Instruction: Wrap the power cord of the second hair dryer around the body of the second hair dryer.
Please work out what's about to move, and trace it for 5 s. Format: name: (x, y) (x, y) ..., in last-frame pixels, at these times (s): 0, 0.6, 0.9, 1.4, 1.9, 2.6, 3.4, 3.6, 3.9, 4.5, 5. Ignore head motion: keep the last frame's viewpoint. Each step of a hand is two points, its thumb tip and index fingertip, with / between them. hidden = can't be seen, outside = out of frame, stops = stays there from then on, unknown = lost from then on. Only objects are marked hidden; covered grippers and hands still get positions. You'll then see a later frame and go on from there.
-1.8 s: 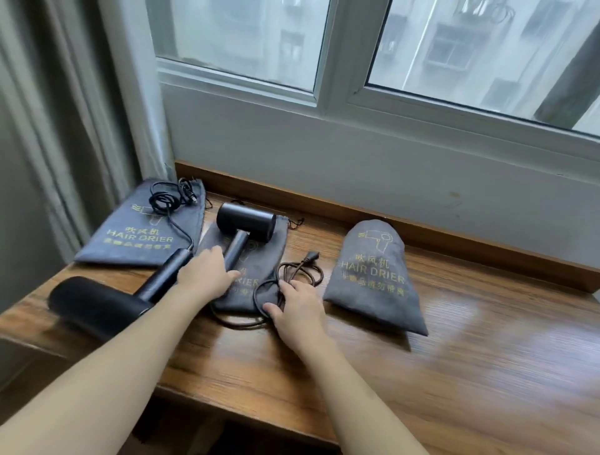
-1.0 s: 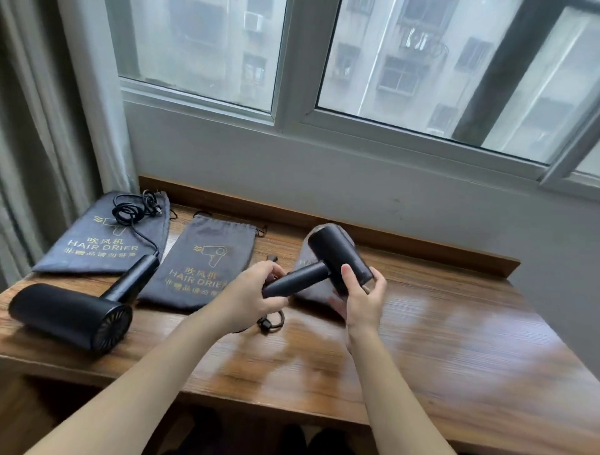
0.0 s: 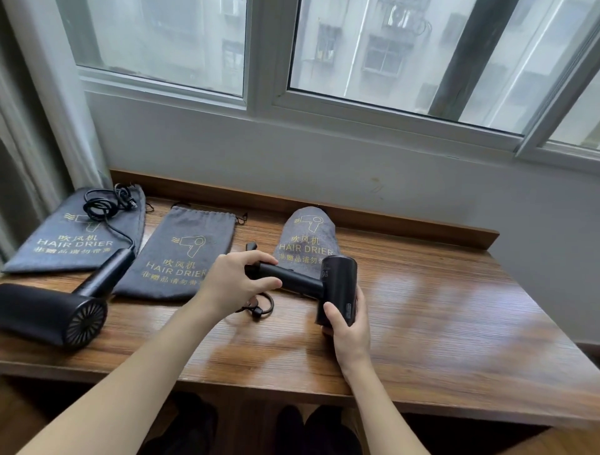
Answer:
black folding hair dryer with power cord: (328, 288) (315, 300) (321, 296) (326, 293) (321, 293) (319, 299) (326, 293) (324, 296) (318, 294) (323, 287) (309, 300)
left hand: (280, 280)/(279, 263) (261, 286)/(271, 273) (267, 272)/(263, 250) (280, 254)/(278, 237) (301, 252)/(298, 230) (259, 291)/(251, 271) (254, 267)/(250, 273) (264, 271)/(254, 287) (271, 270)/(274, 285) (290, 282)/(281, 275) (265, 313)/(280, 280)
right hand: (324, 302)/(347, 279) (315, 323)/(336, 281) (315, 322)/(342, 280) (318, 321)/(346, 279) (315, 323)/(343, 281) (323, 317)/(348, 295) (337, 309)/(364, 295) (335, 314)/(361, 294) (332, 292)/(340, 276) (301, 285)/(305, 310) (309, 290)/(314, 301)

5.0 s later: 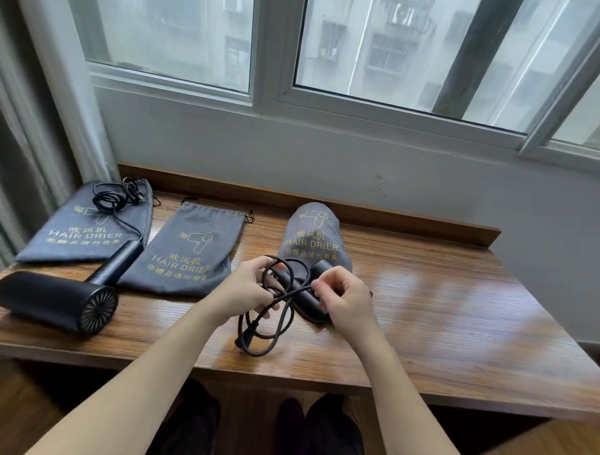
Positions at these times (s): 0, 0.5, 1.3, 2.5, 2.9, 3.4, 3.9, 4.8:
black folding hair dryer with power cord: (314, 291) (315, 288) (332, 290) (312, 297) (317, 298) (305, 299) stops
left hand: (271, 303)/(286, 272) (270, 297)/(279, 273) (279, 279)/(283, 258) (260, 253)/(265, 254) (248, 236)/(259, 232) (272, 249)/(279, 246) (268, 235)/(281, 232) (271, 266)/(283, 248)
right hand: (314, 281)/(319, 292) (313, 284)/(318, 292) (300, 277)/(272, 293) (323, 278)/(318, 292) (322, 279)/(301, 285) (312, 264)/(297, 276) (303, 267)/(301, 264) (317, 247)/(320, 245)

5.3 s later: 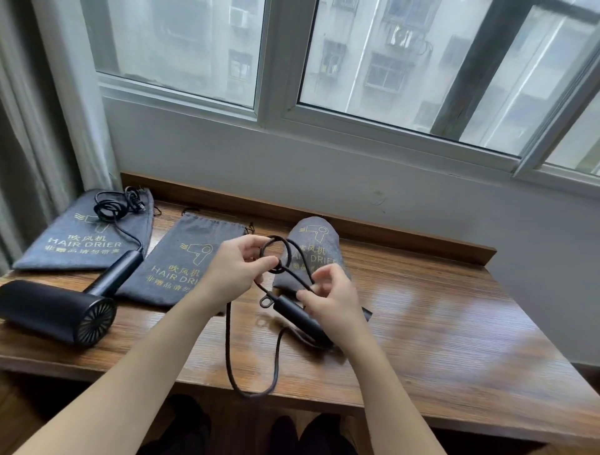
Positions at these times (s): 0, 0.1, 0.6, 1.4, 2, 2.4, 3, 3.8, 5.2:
black folding hair dryer with power cord: (309, 321) (307, 325) (305, 326) (308, 322) (314, 328) (316, 337) (310, 336) (331, 316) (327, 277)
left hand: (273, 260)/(276, 244) (275, 262)/(276, 248) (281, 264)/(287, 251) (276, 281)/(292, 260) (262, 315)/(268, 288) (278, 256)/(281, 275) (280, 279)/(292, 275) (276, 240)/(297, 259) (264, 213)/(281, 222)
right hand: (299, 291)/(307, 278) (305, 294)/(303, 286) (292, 296)/(306, 282) (299, 272)/(308, 253) (301, 279)/(309, 258) (297, 292)/(298, 279) (294, 297)/(285, 292) (276, 376)/(277, 377) (335, 296)/(336, 271)

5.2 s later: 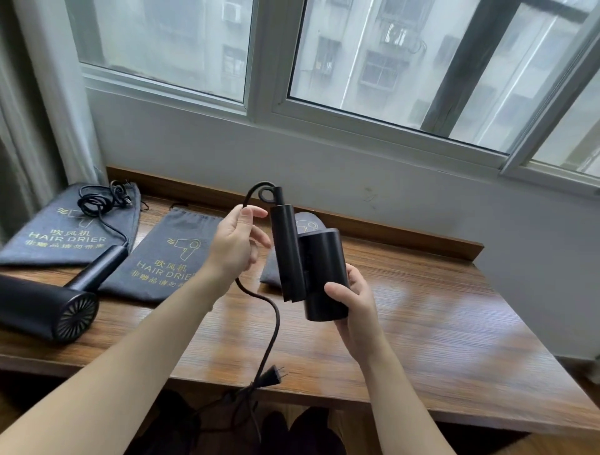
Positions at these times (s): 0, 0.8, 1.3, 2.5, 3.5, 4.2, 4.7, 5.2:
black folding hair dryer with power cord: (312, 270) (337, 230) (347, 224) (299, 277) (317, 257) (304, 284) (303, 306) (351, 248)
left hand: (249, 205)/(267, 215) (291, 235)/(290, 240) (300, 265)/(322, 258) (262, 222)/(260, 201) (279, 260)/(291, 266) (284, 227)/(272, 208) (267, 241)/(262, 226) (279, 289)/(299, 264)
right hand: (320, 289)/(322, 264) (337, 249)/(360, 228) (343, 235)/(364, 230) (309, 298)/(315, 262) (316, 270)/(359, 215) (301, 299)/(325, 233) (311, 328)/(314, 251) (343, 249)/(403, 233)

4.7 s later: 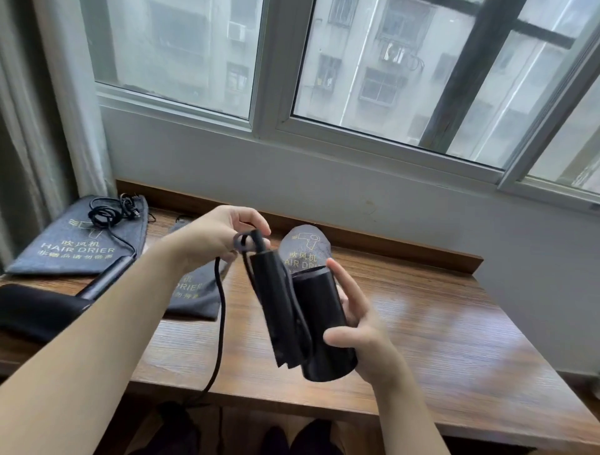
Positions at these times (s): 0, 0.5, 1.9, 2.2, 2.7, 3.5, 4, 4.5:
black folding hair dryer with power cord: (307, 317) (353, 261) (356, 261) (350, 271) (364, 272) (293, 322) (326, 294) (351, 269)
left hand: (274, 254)/(269, 240) (285, 301)/(303, 276) (278, 255)/(285, 248) (283, 289)/(301, 275) (286, 278)/(297, 282) (306, 264)/(287, 257) (296, 273)/(276, 281) (301, 284)/(297, 296)
right hand: (315, 338)/(318, 263) (345, 262)/(403, 247) (358, 267)/(395, 242) (347, 272)/(395, 252) (371, 264)/(405, 265) (295, 332)/(300, 270) (336, 302)/(340, 249) (360, 266)/(395, 263)

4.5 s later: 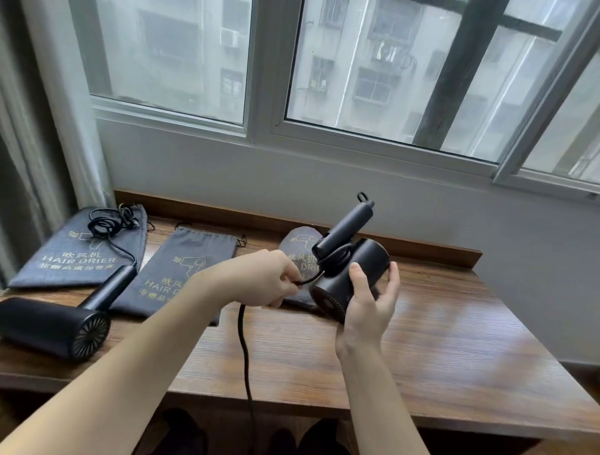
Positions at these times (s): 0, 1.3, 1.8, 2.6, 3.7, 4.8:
black folding hair dryer with power cord: (347, 268) (352, 270) (335, 301) (349, 284) (317, 300) (307, 297)
left hand: (298, 285)/(295, 296) (305, 301)/(318, 290) (276, 268)/(296, 267) (290, 280)/(295, 277) (314, 240)/(300, 220) (277, 250)/(295, 250)
right hand: (356, 265)/(391, 260) (361, 267)/(391, 252) (330, 302)/(353, 258) (359, 287)/(373, 257) (314, 305)/(342, 258) (298, 309)/(327, 260)

